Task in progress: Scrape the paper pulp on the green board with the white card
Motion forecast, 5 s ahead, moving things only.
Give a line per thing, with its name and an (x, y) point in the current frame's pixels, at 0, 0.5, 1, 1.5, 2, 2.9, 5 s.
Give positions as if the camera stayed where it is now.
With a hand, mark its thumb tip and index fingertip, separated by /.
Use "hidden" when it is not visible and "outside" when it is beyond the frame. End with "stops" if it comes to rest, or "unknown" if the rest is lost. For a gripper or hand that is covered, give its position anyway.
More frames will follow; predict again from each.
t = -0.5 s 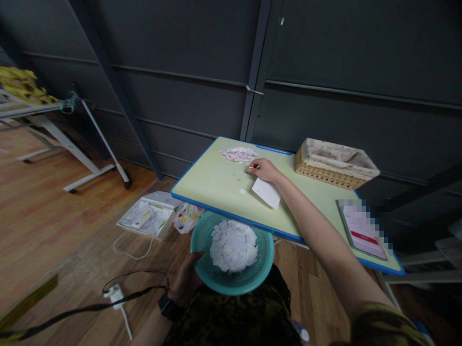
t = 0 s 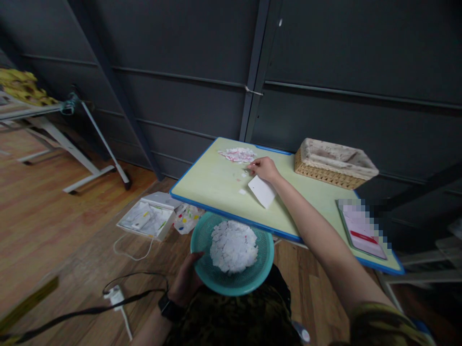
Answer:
white plastic card: (261, 191) (265, 192) (270, 196) (271, 197) (273, 196) (267, 184) (253, 164)
right hand: (248, 167)/(249, 170) (247, 169)/(251, 172) (253, 176)/(248, 174) (252, 177)/(250, 175) (250, 175)/(254, 176) (269, 156)/(270, 164) (252, 163)/(258, 163)

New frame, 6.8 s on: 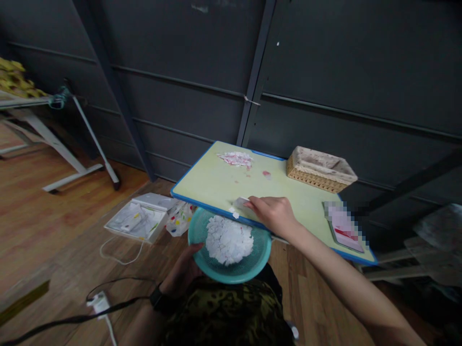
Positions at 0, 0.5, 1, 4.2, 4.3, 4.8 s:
white plastic card: (243, 203) (267, 179) (262, 156) (248, 167) (249, 166) (251, 170)
left hand: (205, 244)/(212, 235) (203, 243)/(207, 232) (203, 252)/(206, 245) (207, 252)/(213, 244) stops
right hand: (248, 205)/(253, 206) (273, 175)/(272, 170) (271, 152)/(271, 150) (251, 163)/(249, 160) stops

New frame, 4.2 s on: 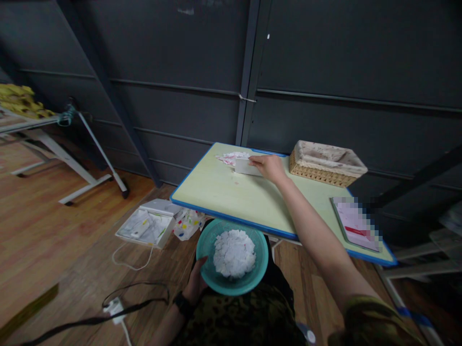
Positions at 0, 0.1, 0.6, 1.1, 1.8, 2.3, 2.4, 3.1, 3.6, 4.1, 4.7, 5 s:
white plastic card: (248, 166) (249, 165) (251, 170) (258, 175) (260, 183) (244, 209) (242, 201) (247, 165) (246, 167) (220, 179) (272, 170) (283, 166)
teal basin of white paper pulp: (232, 257) (233, 257) (233, 256) (233, 257) (230, 253) (227, 253) (226, 252) (230, 258) (231, 259) (237, 269) (234, 262) (232, 261)
left hand: (212, 256)/(218, 247) (211, 257)/(217, 247) (211, 257)/(216, 251) (210, 258)/(217, 248) (203, 249)/(208, 236) (199, 248)/(206, 242) (199, 248)/(206, 241) (202, 250)/(209, 244) (204, 253)/(210, 245) (212, 259)/(216, 251) stops
right hand: (251, 163)/(249, 159) (253, 161)/(251, 157) (253, 163)/(251, 160) (260, 162)/(258, 162) (260, 173)/(262, 172) (242, 200)/(243, 196) (243, 191)/(242, 188) (252, 164)/(251, 160) (251, 166)/(250, 164) (222, 189)/(219, 189) (279, 161)/(278, 162) (290, 159)/(289, 160)

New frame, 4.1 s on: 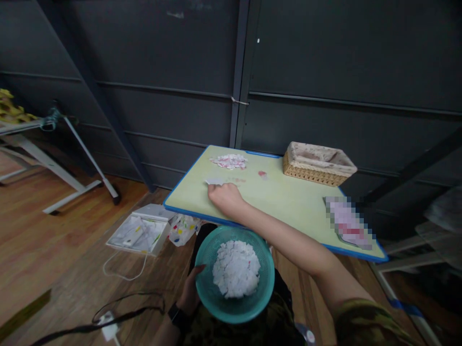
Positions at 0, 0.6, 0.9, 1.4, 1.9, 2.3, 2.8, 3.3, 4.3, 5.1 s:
white plastic card: (215, 183) (266, 172) (277, 168) (263, 163) (243, 174) (243, 175) (244, 164) stops
teal basin of white paper pulp: (235, 274) (231, 267) stops
right hand: (217, 193)/(214, 193) (273, 163)/(273, 163) (283, 161)/(283, 161) (269, 161)/(269, 158) (251, 175)/(249, 167) (248, 174)/(250, 176) (250, 162)/(255, 170) (249, 164)/(254, 171) (249, 162)/(252, 170) (247, 164)/(250, 170)

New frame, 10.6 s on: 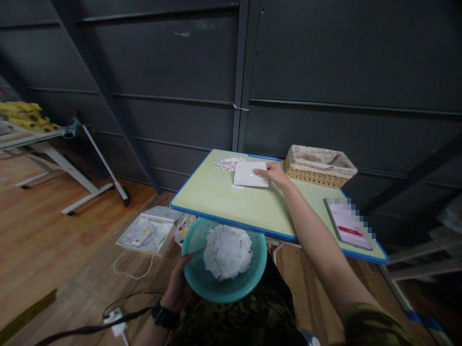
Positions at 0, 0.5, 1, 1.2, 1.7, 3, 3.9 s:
white plastic card: (251, 174) (251, 177) (256, 178) (255, 176) (253, 180) (252, 187) (236, 199)
small white paper scraps: (237, 187) (232, 192) (234, 192) (234, 192) (233, 194) (234, 205) (233, 216)
right hand: (254, 172)/(256, 174) (253, 177)/(255, 177) (259, 177)/(259, 175) (257, 176)/(258, 174) (256, 179)/(255, 176) (254, 184)/(253, 182) (243, 200)/(246, 199)

